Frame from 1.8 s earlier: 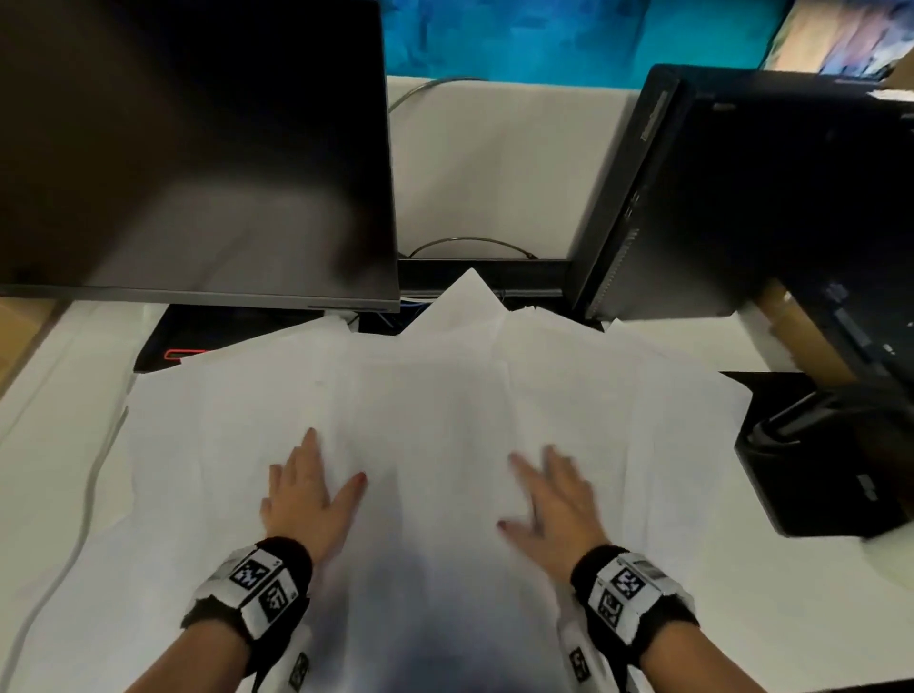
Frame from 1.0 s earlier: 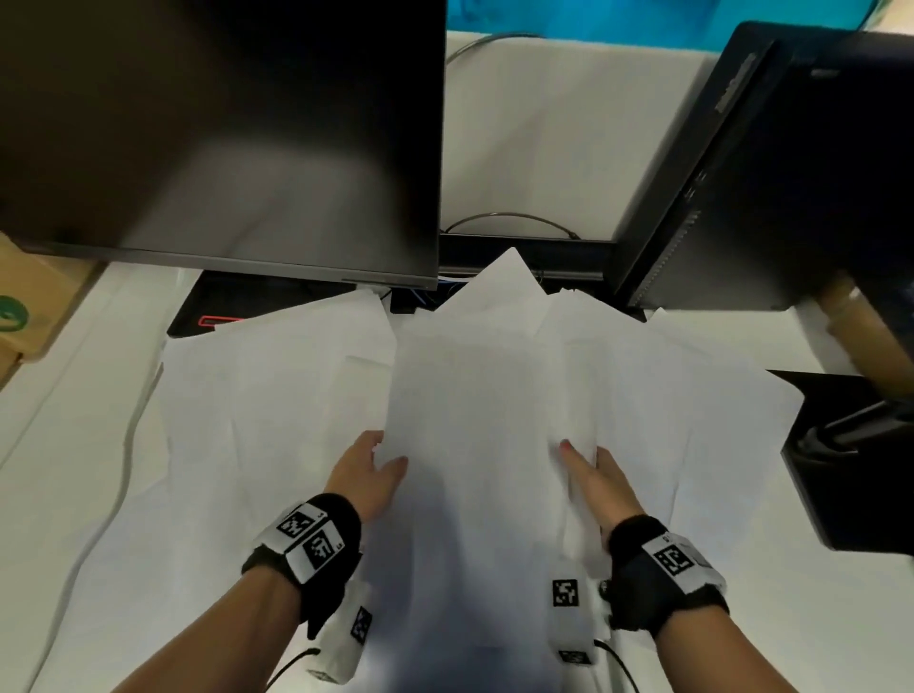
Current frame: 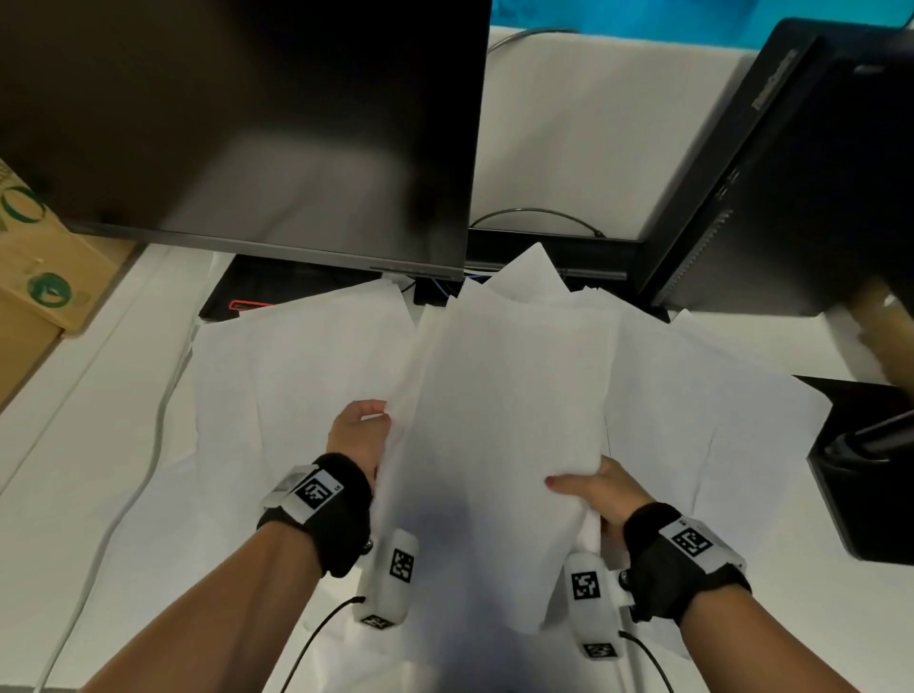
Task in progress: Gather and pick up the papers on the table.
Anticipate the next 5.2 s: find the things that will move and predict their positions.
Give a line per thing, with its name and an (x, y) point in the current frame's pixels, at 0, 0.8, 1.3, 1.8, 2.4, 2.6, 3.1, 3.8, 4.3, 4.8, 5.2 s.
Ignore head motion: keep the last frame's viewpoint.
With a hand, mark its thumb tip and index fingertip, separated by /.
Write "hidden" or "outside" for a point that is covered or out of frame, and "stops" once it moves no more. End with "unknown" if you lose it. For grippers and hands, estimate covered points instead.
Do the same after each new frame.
stack of white paper sheets: (493, 457) (447, 464) (454, 464) (475, 473) (468, 481) (469, 483) (450, 482) (455, 486) (455, 484) (432, 487) (412, 416)
left hand: (388, 425)/(394, 411) (288, 423)/(225, 420) (343, 481)/(335, 450) (394, 451)/(392, 443) (309, 437)/(252, 412) (261, 432)/(229, 411) (304, 481)/(280, 468) (304, 419)/(319, 436) (329, 451)/(323, 443) (244, 436)/(260, 430) (141, 348)/(149, 354)
right hand: (542, 485)/(542, 466) (517, 473)/(523, 456) (513, 483)/(521, 466) (516, 499)/(520, 480) (535, 497)/(542, 484) (538, 499)/(545, 485) (527, 493)/(536, 479) (524, 501)/(530, 488) (528, 502)/(538, 487) (527, 504)/(535, 489) (532, 506)/(542, 493)

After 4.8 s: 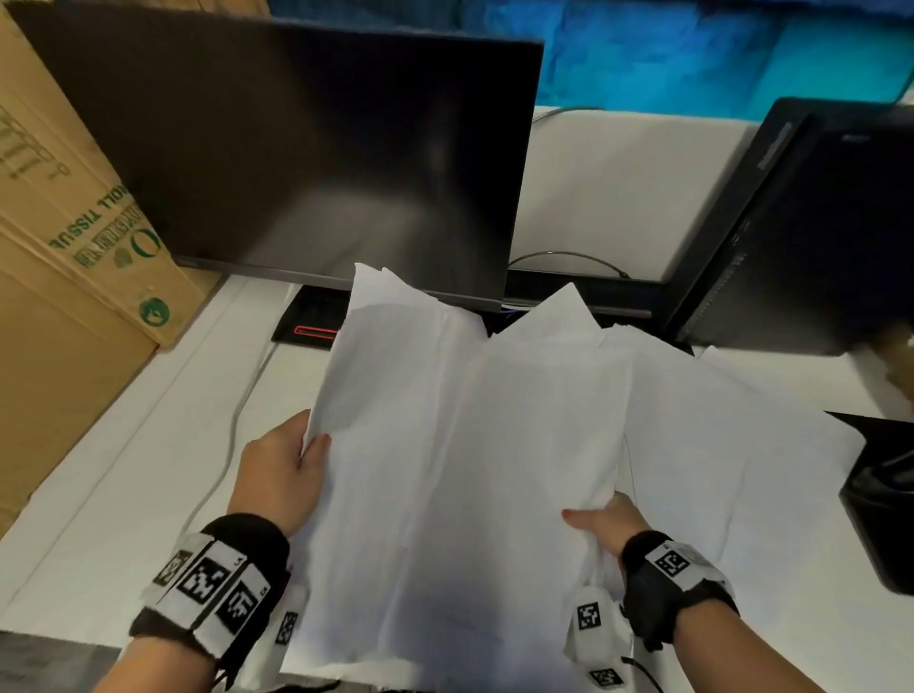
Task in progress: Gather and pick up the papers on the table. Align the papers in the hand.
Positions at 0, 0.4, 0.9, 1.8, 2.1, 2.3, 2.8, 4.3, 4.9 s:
stack of white paper sheets: (471, 493) (462, 418) (526, 503) (516, 475) (509, 506) (505, 510) (499, 521) (504, 509) (512, 499)
left hand: (319, 430)/(330, 428) (303, 330)/(322, 328) (440, 469)/(432, 452) (467, 472)/(458, 441) (452, 488)/(449, 463) (440, 489)/(439, 466) (438, 477)/(437, 457) (458, 467)/(453, 444) (466, 472)/(465, 455)
right hand: (558, 518)/(565, 507) (563, 520)/(572, 510) (637, 478)/(623, 494) (579, 512)/(581, 501) (639, 465)/(629, 473) (667, 459)/(654, 453) (618, 469)/(618, 450) (568, 479)/(569, 469) (605, 483)/(598, 474)

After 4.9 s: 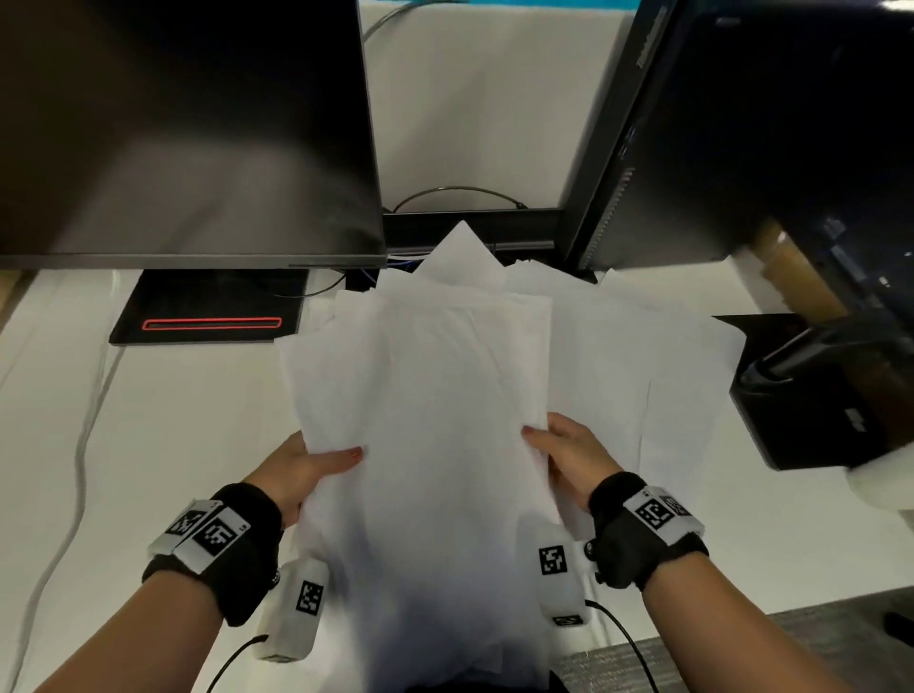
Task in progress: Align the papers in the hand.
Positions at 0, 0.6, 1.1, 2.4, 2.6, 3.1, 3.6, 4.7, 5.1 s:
stack of white paper sheets: (428, 472) (439, 472) (442, 472) (437, 470) (444, 460) (421, 477) (385, 459) (424, 481) (447, 471)
left hand: (371, 459)/(372, 435) (359, 461)/(364, 439) (367, 463)/(369, 440) (373, 463)/(378, 432) (370, 467)/(382, 425) (355, 464)/(361, 454) (309, 450)/(267, 472) (351, 468)/(356, 454) (355, 465)/(355, 457)
right hand: (521, 432)/(515, 423) (563, 455)/(601, 401) (650, 433)/(688, 393) (509, 467)/(500, 446) (508, 458)/(498, 439) (547, 412)/(548, 416) (533, 386)/(535, 386) (614, 416)/(621, 403) (715, 346)/(715, 350)

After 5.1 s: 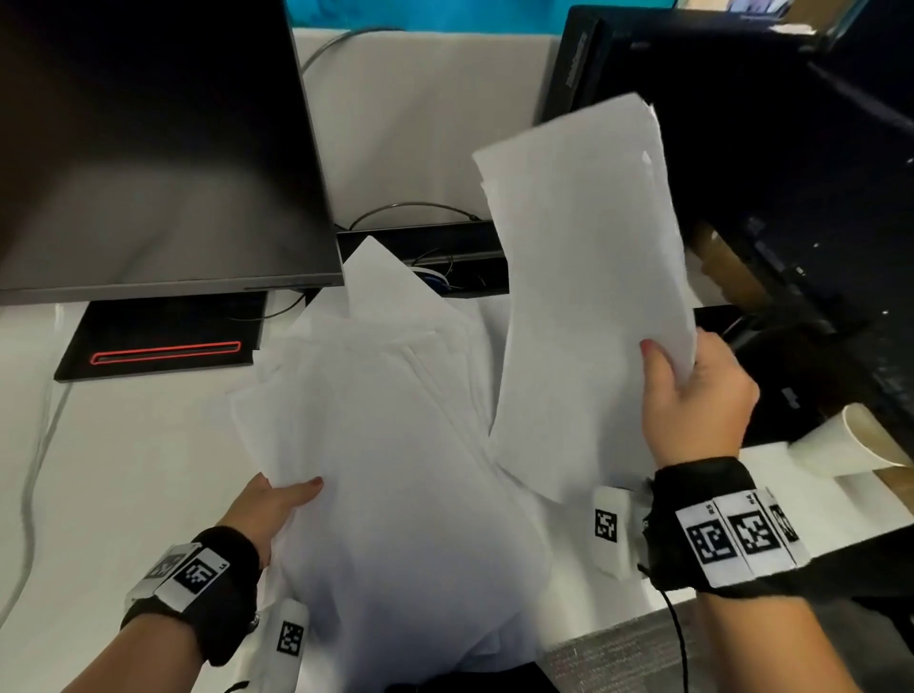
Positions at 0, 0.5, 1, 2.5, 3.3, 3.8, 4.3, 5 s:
stack of white paper sheets: (414, 479) (455, 409) (422, 455) (500, 440) (499, 457) (493, 458) (473, 475) (490, 470)
left hand: (324, 483)/(324, 475) (334, 487)/(327, 481) (326, 469)/(346, 464) (325, 410)/(289, 374) (369, 456)/(328, 432) (365, 453)/(355, 453) (344, 424)/(333, 414) (401, 432)/(383, 421)
right hand: (651, 338)/(652, 342) (556, 355)/(560, 336) (493, 428)/(495, 423) (587, 441)/(568, 440) (576, 454)/(562, 454) (574, 455)/(561, 455) (563, 456)/(554, 458) (558, 452)/(557, 451)

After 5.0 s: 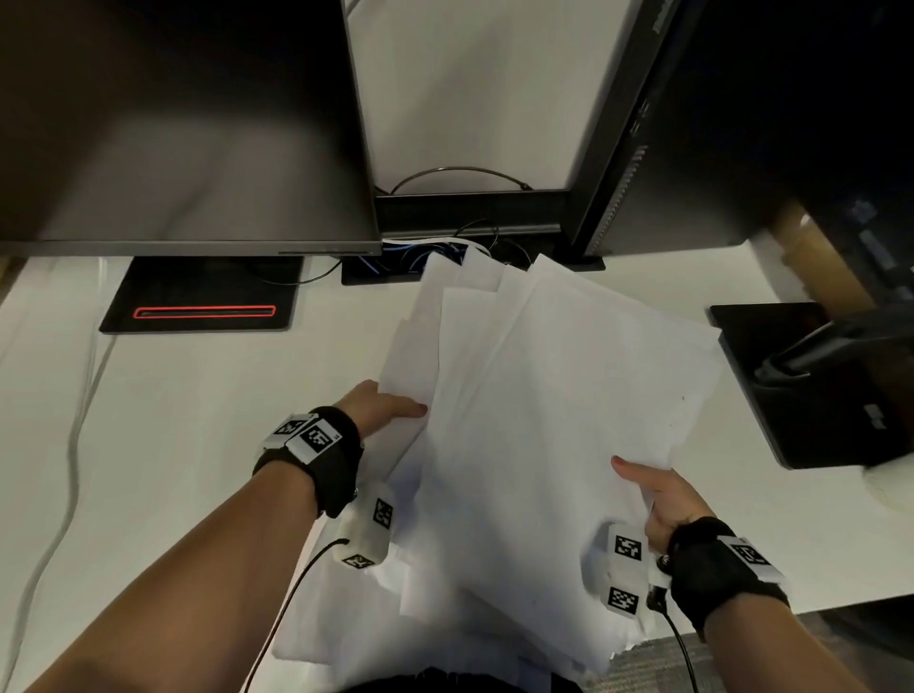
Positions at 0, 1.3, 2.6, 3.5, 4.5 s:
stack of white paper sheets: (521, 464) (461, 487) (285, 401) (457, 373) (452, 408)
left hand: (430, 415)/(413, 401) (275, 469)/(276, 455) (49, 418)/(28, 412) (348, 414)/(334, 323) (349, 405)/(357, 356)
right hand: (598, 454)/(595, 450) (590, 473)/(588, 467) (556, 463)/(560, 452) (526, 493)/(534, 472) (549, 404)/(537, 394)

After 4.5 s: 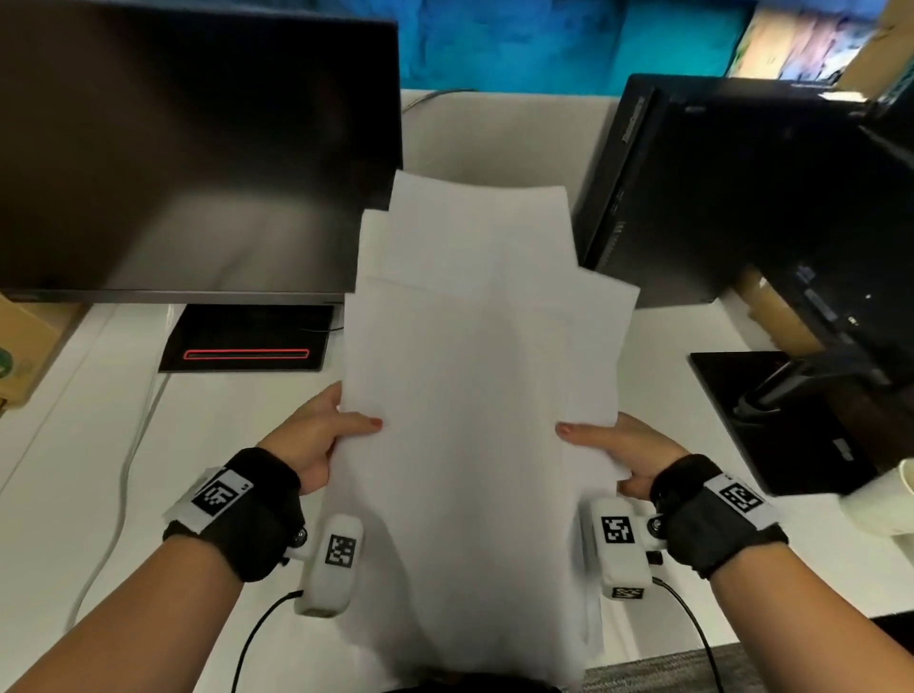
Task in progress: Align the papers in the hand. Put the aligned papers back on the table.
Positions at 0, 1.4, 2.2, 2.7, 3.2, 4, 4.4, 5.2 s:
stack of white paper sheets: (474, 429) (499, 246) (467, 293) (474, 256) (469, 292) (466, 265) (476, 276) (440, 299)
left hand: (390, 423)/(393, 385) (401, 319)/(389, 290) (394, 344)/(377, 312) (398, 327)/(379, 303) (405, 343)/(389, 312) (401, 347)/(389, 328) (401, 313)/(392, 287) (396, 314)/(377, 273)
right hand: (556, 425)/(545, 419) (575, 344)/(588, 335) (547, 357)/(557, 335) (550, 343)/(566, 324) (528, 361)/(534, 337) (527, 362)/(523, 356) (539, 338)/(546, 325) (538, 235)/(573, 168)

